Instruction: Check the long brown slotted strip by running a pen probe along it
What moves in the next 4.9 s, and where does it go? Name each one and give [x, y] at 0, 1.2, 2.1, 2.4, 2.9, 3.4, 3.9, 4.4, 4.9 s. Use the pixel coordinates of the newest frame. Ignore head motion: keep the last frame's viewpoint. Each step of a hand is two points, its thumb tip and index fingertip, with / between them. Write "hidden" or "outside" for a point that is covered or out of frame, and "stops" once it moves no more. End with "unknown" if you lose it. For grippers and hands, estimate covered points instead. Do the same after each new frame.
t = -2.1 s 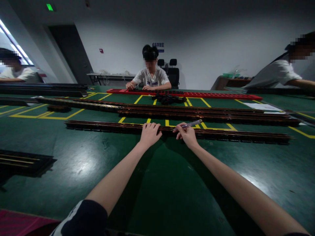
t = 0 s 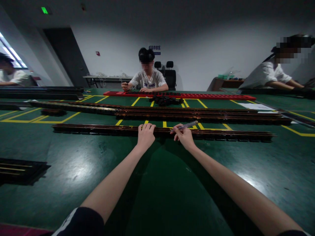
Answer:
long brown slotted strip: [162, 132] [163, 133] [163, 133] [164, 133] [164, 133] [164, 133] [163, 133] [159, 133] [156, 133]
left hand: [151, 131]/[157, 127] [160, 133]/[159, 127] [160, 132]/[159, 127] [160, 132]/[159, 128] [160, 132]/[159, 128] [160, 132]/[159, 128] [159, 132]/[160, 127] [155, 132]/[160, 126] [151, 132]/[158, 126]

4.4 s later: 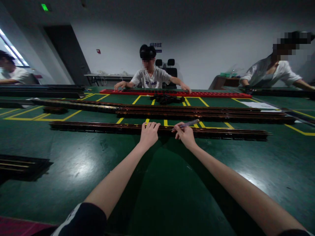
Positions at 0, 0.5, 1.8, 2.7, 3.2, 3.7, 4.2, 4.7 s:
long brown slotted strip: [160, 131] [157, 131] [156, 131] [156, 131] [156, 131] [156, 131] [153, 130] [148, 131]
left hand: [156, 130]/[161, 125] [152, 130]/[158, 124] [162, 132]/[159, 126] [162, 131]/[159, 126] [161, 131]/[159, 126] [161, 130]/[159, 126] [158, 130]/[161, 125] [154, 130]/[159, 125]

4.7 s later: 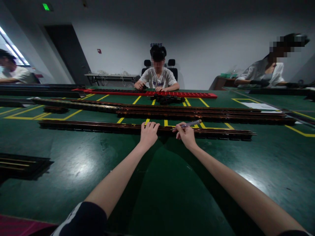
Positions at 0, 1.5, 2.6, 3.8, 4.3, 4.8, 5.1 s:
long brown slotted strip: [149, 130] [148, 131] [146, 130] [140, 129] stops
left hand: [154, 130]/[160, 125] [161, 132]/[161, 126] [161, 130]/[160, 126] [156, 130]/[160, 125] stops

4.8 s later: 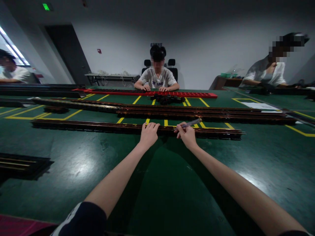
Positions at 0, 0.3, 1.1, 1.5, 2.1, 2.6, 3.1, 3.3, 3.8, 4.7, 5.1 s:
long brown slotted strip: [139, 129] [138, 129] [138, 129] [138, 129] [138, 129] [138, 129] [138, 129] [138, 129] [137, 129] [133, 129] [132, 129]
left hand: [155, 129]/[160, 125] [154, 130]/[159, 125] [155, 130]/[160, 123] [160, 131]/[161, 124] [163, 132]/[160, 125] [162, 131]/[160, 126] [162, 130]/[160, 126] [162, 130]/[160, 126] [160, 130]/[160, 125] [156, 130]/[160, 125] [155, 130]/[160, 125]

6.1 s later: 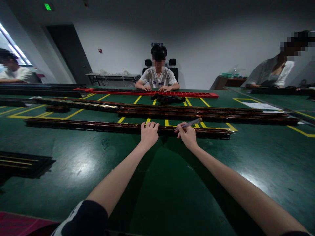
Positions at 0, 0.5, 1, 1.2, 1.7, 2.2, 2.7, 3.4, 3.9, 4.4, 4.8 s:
long brown slotted strip: [132, 128] [131, 128] [131, 129] [131, 129] [131, 129] [131, 129] [130, 128] [128, 128] [123, 128] stops
left hand: [155, 129]/[159, 125] [154, 130]/[159, 125] [154, 128]/[159, 125] [156, 128]/[159, 125] [163, 131]/[161, 125] [162, 131]/[161, 126] [163, 130]/[160, 126] [160, 130]/[161, 125] [156, 129]/[161, 125] [154, 130]/[160, 125] [159, 130]/[162, 125]

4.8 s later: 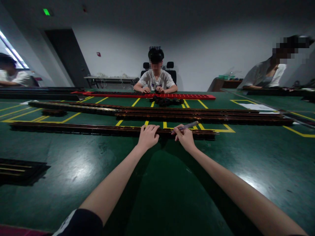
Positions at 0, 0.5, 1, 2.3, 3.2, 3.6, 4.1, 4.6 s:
long brown slotted strip: [118, 131] [118, 131] [118, 131] [118, 131] [110, 131] [108, 130] stops

